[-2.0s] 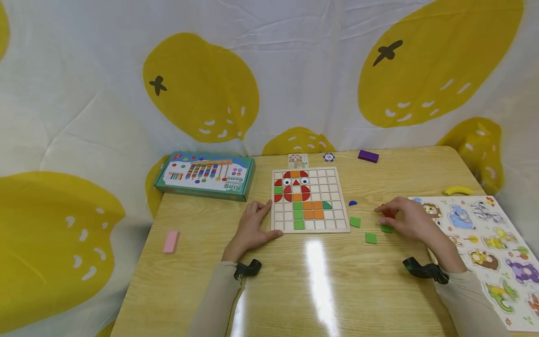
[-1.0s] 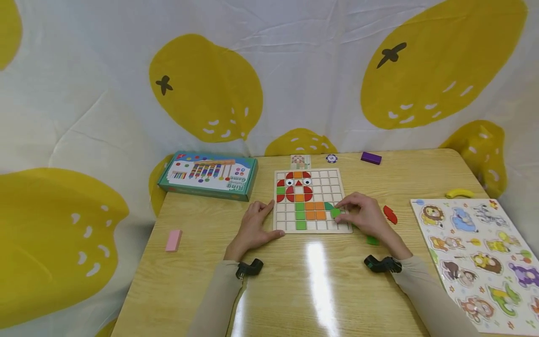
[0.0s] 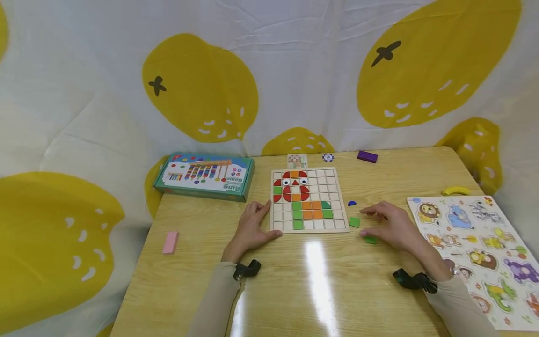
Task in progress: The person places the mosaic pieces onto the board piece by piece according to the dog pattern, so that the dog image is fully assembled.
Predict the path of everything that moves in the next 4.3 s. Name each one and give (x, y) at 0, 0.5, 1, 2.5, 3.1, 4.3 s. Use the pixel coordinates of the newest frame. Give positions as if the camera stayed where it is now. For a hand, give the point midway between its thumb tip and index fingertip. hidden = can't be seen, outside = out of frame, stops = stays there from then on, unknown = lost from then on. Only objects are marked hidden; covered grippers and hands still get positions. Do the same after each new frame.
green square tile: (371, 240) (368, 230) (335, 214) (329, 223) stops
red quarter-circle tile: (384, 210) (384, 210) (384, 210) (384, 210) hidden (363, 173)
right hand: (361, 225) (363, 227) (336, 217) (332, 226) (360, 203) (358, 172)

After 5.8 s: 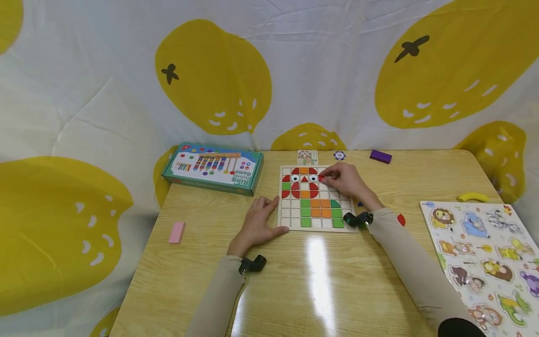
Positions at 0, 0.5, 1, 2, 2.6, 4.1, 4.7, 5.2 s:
green square tile: (365, 224) (365, 224) (365, 226) (324, 187) stops
red quarter-circle tile: (401, 220) (401, 220) (401, 220) (401, 220) (401, 220) (329, 188) (325, 193) (325, 194)
right hand: (322, 178) (379, 200) (368, 228) (324, 187) (371, 197) (330, 191) (327, 194) (369, 203)

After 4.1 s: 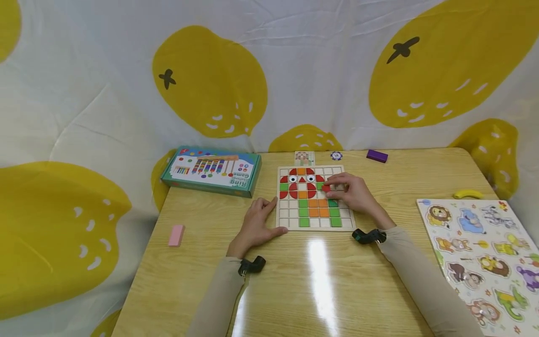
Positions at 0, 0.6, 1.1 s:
right hand: (327, 191) (324, 194) (365, 202)

